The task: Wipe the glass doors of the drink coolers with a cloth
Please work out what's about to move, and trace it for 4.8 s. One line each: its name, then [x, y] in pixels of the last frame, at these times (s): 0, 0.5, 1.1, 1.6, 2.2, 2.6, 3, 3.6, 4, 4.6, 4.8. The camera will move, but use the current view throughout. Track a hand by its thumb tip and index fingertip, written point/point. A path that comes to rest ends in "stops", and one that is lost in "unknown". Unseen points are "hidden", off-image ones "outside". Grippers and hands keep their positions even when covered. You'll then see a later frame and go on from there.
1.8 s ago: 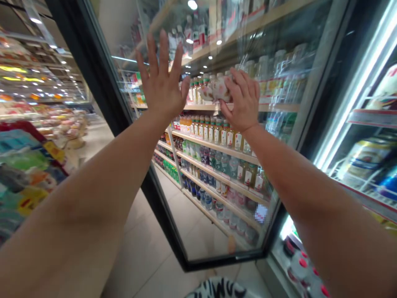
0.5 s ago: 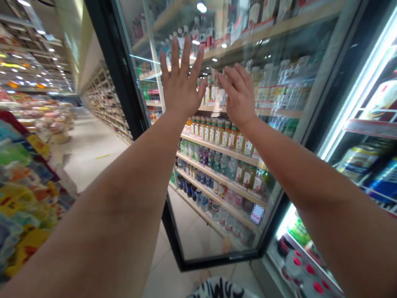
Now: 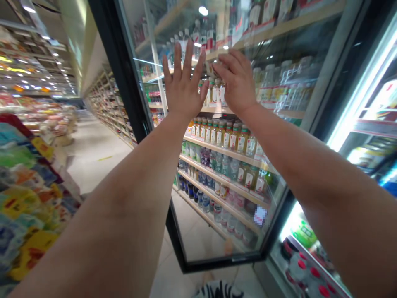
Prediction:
crumpled off-white cloth: [216, 69] [218, 62] [215, 77] [228, 67] [235, 72] [252, 70] [272, 78] [293, 93] [309, 82] [278, 89] [271, 87]
right hand: [218, 75]/[208, 69] [223, 69]/[211, 60] [224, 84]/[212, 76] [238, 78]/[225, 66] [245, 87]/[235, 73] [258, 88]/[250, 72] [275, 96]/[270, 78] [296, 107]/[294, 90] [304, 101]/[309, 80] [280, 100]/[274, 81] [274, 99]/[268, 82]

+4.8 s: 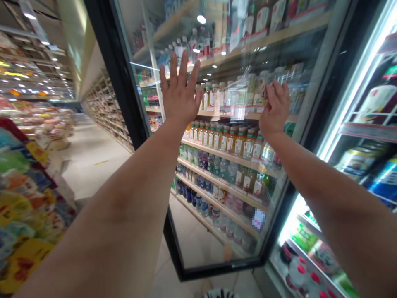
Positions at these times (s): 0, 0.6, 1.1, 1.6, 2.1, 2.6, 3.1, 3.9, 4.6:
crumpled off-white cloth: [265, 93] [236, 97] [222, 105] [219, 96] [220, 82] [222, 89] [241, 74] [281, 84] [306, 97]
right hand: [269, 104]/[262, 88] [243, 107]/[232, 95] [230, 111]/[217, 101] [226, 101]/[214, 94] [229, 90]/[217, 80] [234, 95]/[221, 83] [250, 91]/[241, 76] [279, 102]/[275, 85] [306, 111]/[307, 96]

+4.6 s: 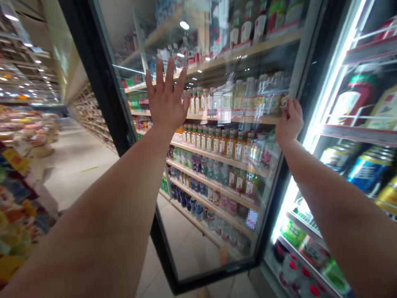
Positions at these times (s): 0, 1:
crumpled off-white cloth: [285, 102] [229, 47]
right hand: [286, 115]/[287, 101] [237, 64]/[227, 48]

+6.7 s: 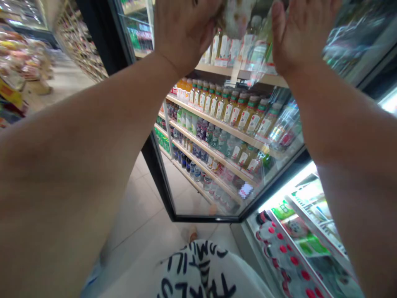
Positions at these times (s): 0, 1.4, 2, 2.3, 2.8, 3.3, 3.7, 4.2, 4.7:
crumpled off-white cloth: [236, 17] hidden [175, 153] [231, 135] [237, 132] [258, 140] [265, 130] [266, 129] [274, 101]
left hand: [206, 25]/outside [182, 140]/[166, 101] [174, 187]/[155, 170] [189, 155]/[183, 136] [193, 141]/[192, 124] [194, 134]/[192, 118] [194, 135]/[192, 118] [194, 137]/[191, 122] [193, 138]/[191, 122]
right hand: [274, 9]/outside [279, 81]/[291, 36] [178, 168]/[161, 156] [230, 147]/[237, 130] [239, 144]/[231, 131] [246, 144]/[256, 129] [249, 139]/[259, 122] [252, 136]/[263, 119] [263, 115]/[276, 95]

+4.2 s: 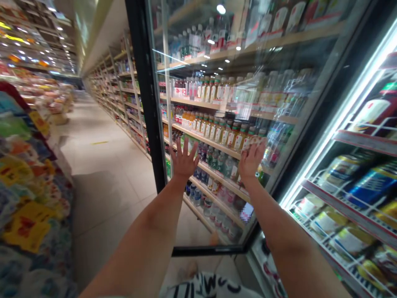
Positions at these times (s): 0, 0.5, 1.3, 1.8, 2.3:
crumpled off-white cloth: [253, 147] [255, 127] [249, 156] [239, 146] [251, 134]
left hand: [198, 155]/[196, 143] [198, 155]/[196, 143] [220, 136]/[223, 120] stops
right hand: [243, 152]/[250, 139] [249, 136]/[255, 123] [244, 158]/[243, 148] [234, 152]/[230, 141] [243, 145]/[243, 132]

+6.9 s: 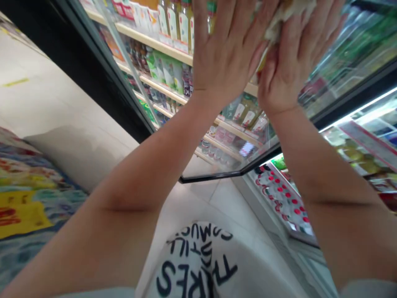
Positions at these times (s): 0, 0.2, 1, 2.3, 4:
crumpled off-white cloth: [287, 15] outside outside [331, 42] [266, 115]
left hand: [254, 50]/outside [259, 42]/outside [252, 46]/outside [264, 42]/outside [272, 66]/outside
right hand: [287, 41]/outside [318, 18]/outside [317, 41]/outside [276, 87]/[315, 37] [256, 134]/[256, 120]

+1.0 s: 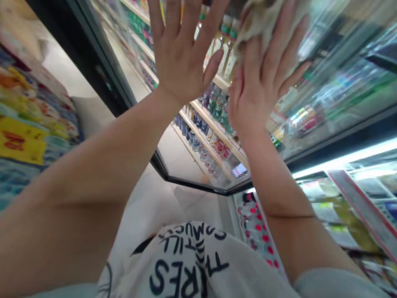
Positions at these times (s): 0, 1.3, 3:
crumpled off-white cloth: [265, 22] [286, 65] [233, 127]
left hand: [220, 57]/outside [214, 49]/outside [205, 67]/[204, 3]
right hand: [257, 57]/[262, 22] [241, 100]/[278, 60] [225, 145]/[221, 128]

